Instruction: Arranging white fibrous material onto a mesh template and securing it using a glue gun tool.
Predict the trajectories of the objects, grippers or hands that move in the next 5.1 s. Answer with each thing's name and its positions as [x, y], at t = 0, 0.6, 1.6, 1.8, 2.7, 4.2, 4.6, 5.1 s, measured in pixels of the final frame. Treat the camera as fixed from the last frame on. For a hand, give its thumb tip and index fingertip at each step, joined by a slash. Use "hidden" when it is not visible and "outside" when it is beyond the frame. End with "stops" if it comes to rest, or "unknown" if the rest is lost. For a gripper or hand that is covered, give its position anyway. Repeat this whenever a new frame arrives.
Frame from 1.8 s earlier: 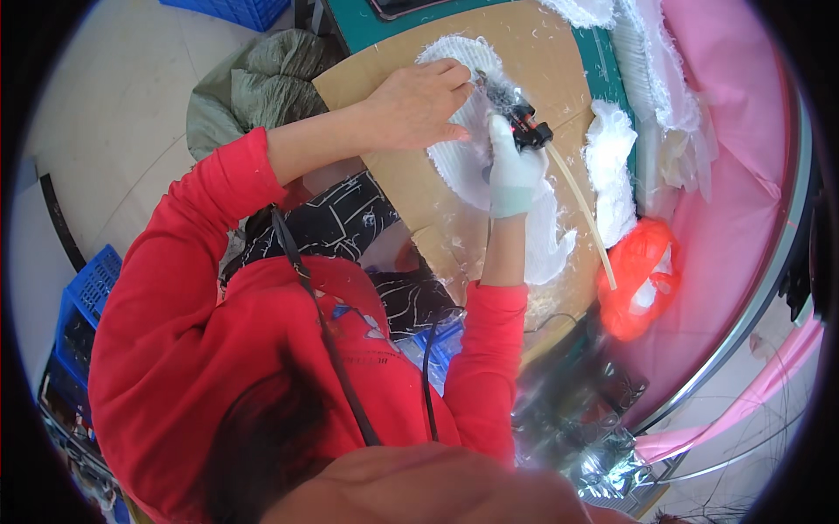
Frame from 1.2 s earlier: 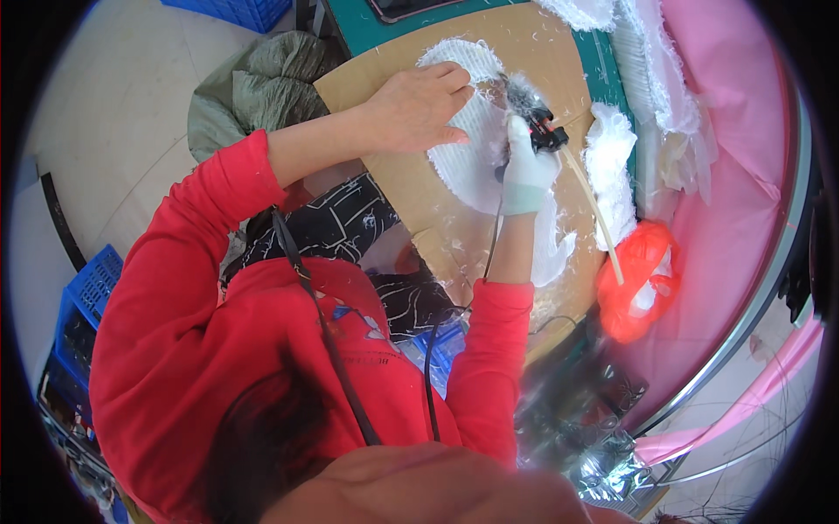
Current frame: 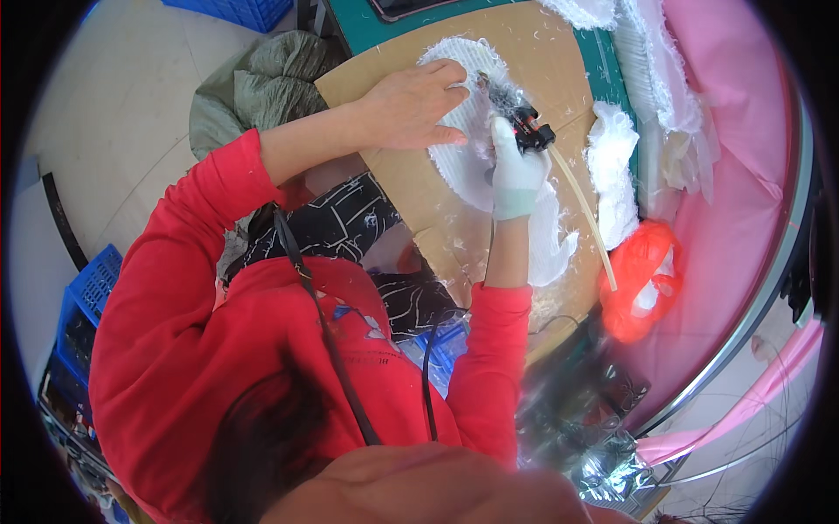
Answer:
black hot glue gun: [523, 121] [521, 121] [521, 124] [517, 126] [527, 135] [506, 96] [515, 98] [518, 96]
right hand: [499, 121]/[504, 115] [495, 121]/[502, 112] [490, 125]/[496, 116] [487, 129]/[494, 121] [498, 135]/[499, 131] [473, 97]/[490, 92] [482, 95]/[498, 92] [488, 92]/[499, 91]

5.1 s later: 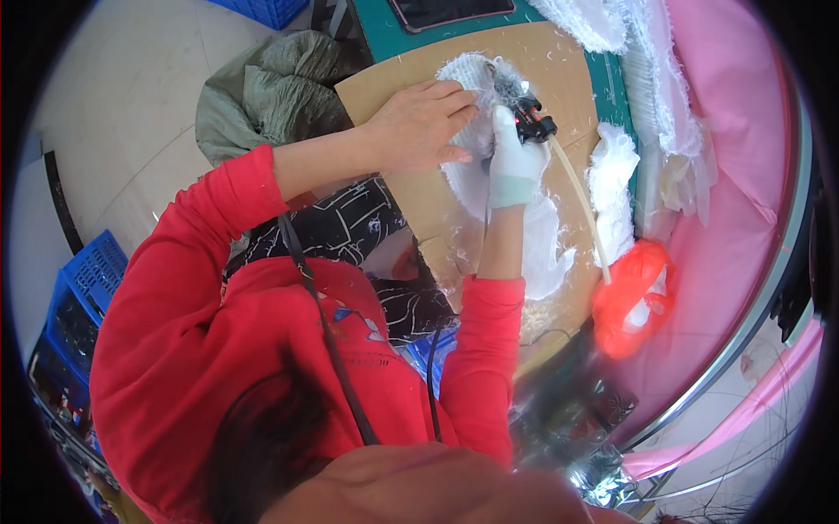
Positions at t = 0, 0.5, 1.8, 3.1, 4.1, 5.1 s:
black hot glue gun: [527, 113] [518, 113] [508, 119] [511, 112] [503, 121] [504, 116]
left hand: [466, 156]/[472, 107] [464, 156]/[467, 110] [460, 166]/[458, 113] stops
right hand: [499, 108]/[508, 106] [485, 108]/[499, 103] [479, 122]/[490, 111] [478, 114]/[489, 102] [473, 124]/[480, 109] [470, 125]/[481, 112]

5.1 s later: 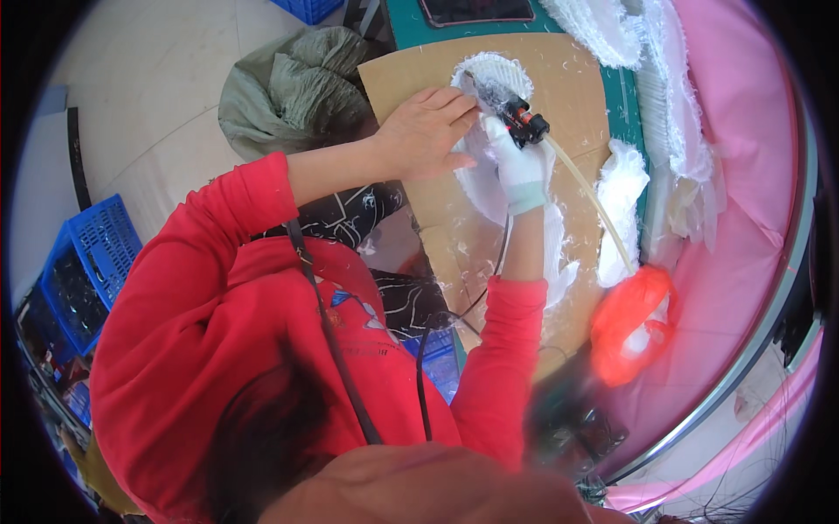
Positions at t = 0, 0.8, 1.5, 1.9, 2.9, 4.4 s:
black hot glue gun: [518, 117] [519, 114] [547, 127] [545, 128] [551, 135] [557, 152]
left hand: [467, 161]/[472, 113] [468, 160]/[474, 112] [453, 114]/[447, 59] [464, 117]/[460, 56] [477, 119]/[494, 73] [511, 94]/[529, 66]
right hand: [484, 121]/[497, 112] [483, 121]/[496, 112] [535, 117]/[526, 108] [526, 119]/[522, 109] [536, 126]/[529, 115] [546, 139]/[538, 129]

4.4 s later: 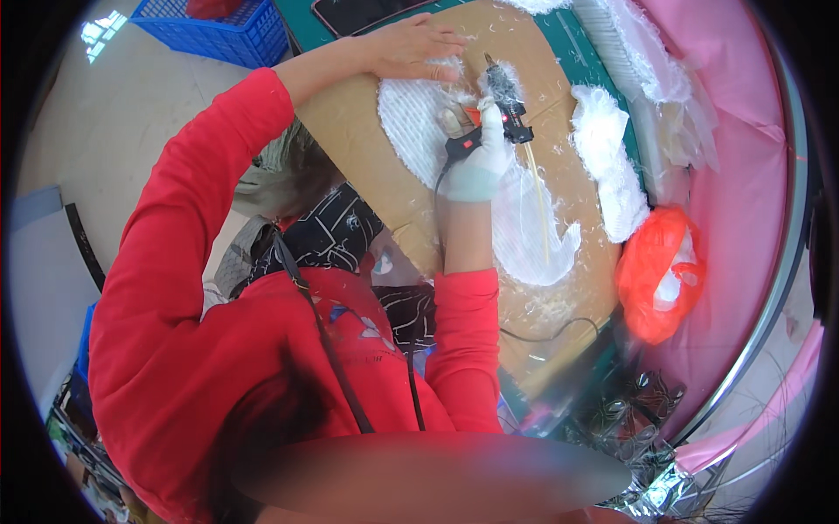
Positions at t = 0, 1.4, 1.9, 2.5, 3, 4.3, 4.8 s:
left hand: [448, 76]/[460, 44] [456, 66]/[468, 77] [444, 79]/[437, 68] [435, 86]/[461, 60] [397, 90]/[434, 59] [410, 108]/[447, 66] [408, 96]/[429, 52]

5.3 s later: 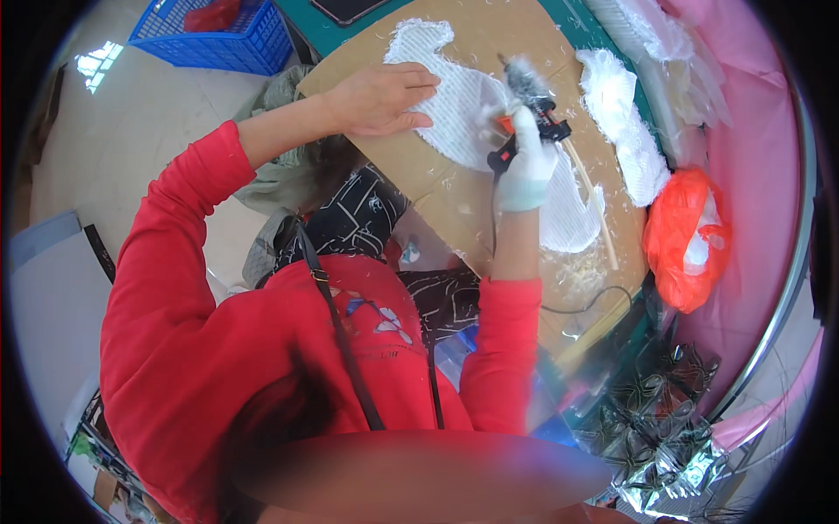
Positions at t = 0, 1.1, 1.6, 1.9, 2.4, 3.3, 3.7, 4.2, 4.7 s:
black hot glue gun: [541, 115] [492, 97] [491, 96] [493, 100] [489, 96] [505, 112] [514, 117] [505, 113] [510, 118]
right hand: [528, 109]/[517, 102] [463, 99]/[469, 107] [460, 100]/[467, 105] [465, 101]/[470, 108] [459, 99]/[465, 107] [473, 116]/[481, 118] [482, 118]/[490, 117] [477, 113]/[481, 119] [481, 118]/[489, 122]

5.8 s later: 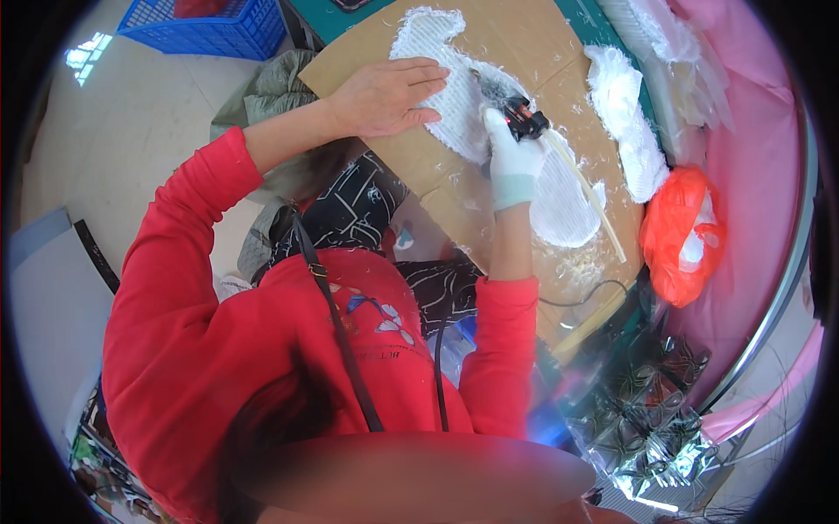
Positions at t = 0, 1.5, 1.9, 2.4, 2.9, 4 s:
black hot glue gun: [518, 113] [568, 135] [573, 148] [554, 127] [549, 108] [543, 107]
left hand: [433, 117]/[442, 80] [429, 114]/[443, 82] [432, 114]/[440, 82] [439, 113]/[450, 81] [444, 103]/[452, 70] [456, 60]/[457, 49]
right hand: [488, 112]/[497, 112] [545, 127]/[543, 128] [558, 139]/[550, 138] [533, 118]/[526, 118] [534, 98]/[525, 94] [523, 99]/[519, 92]

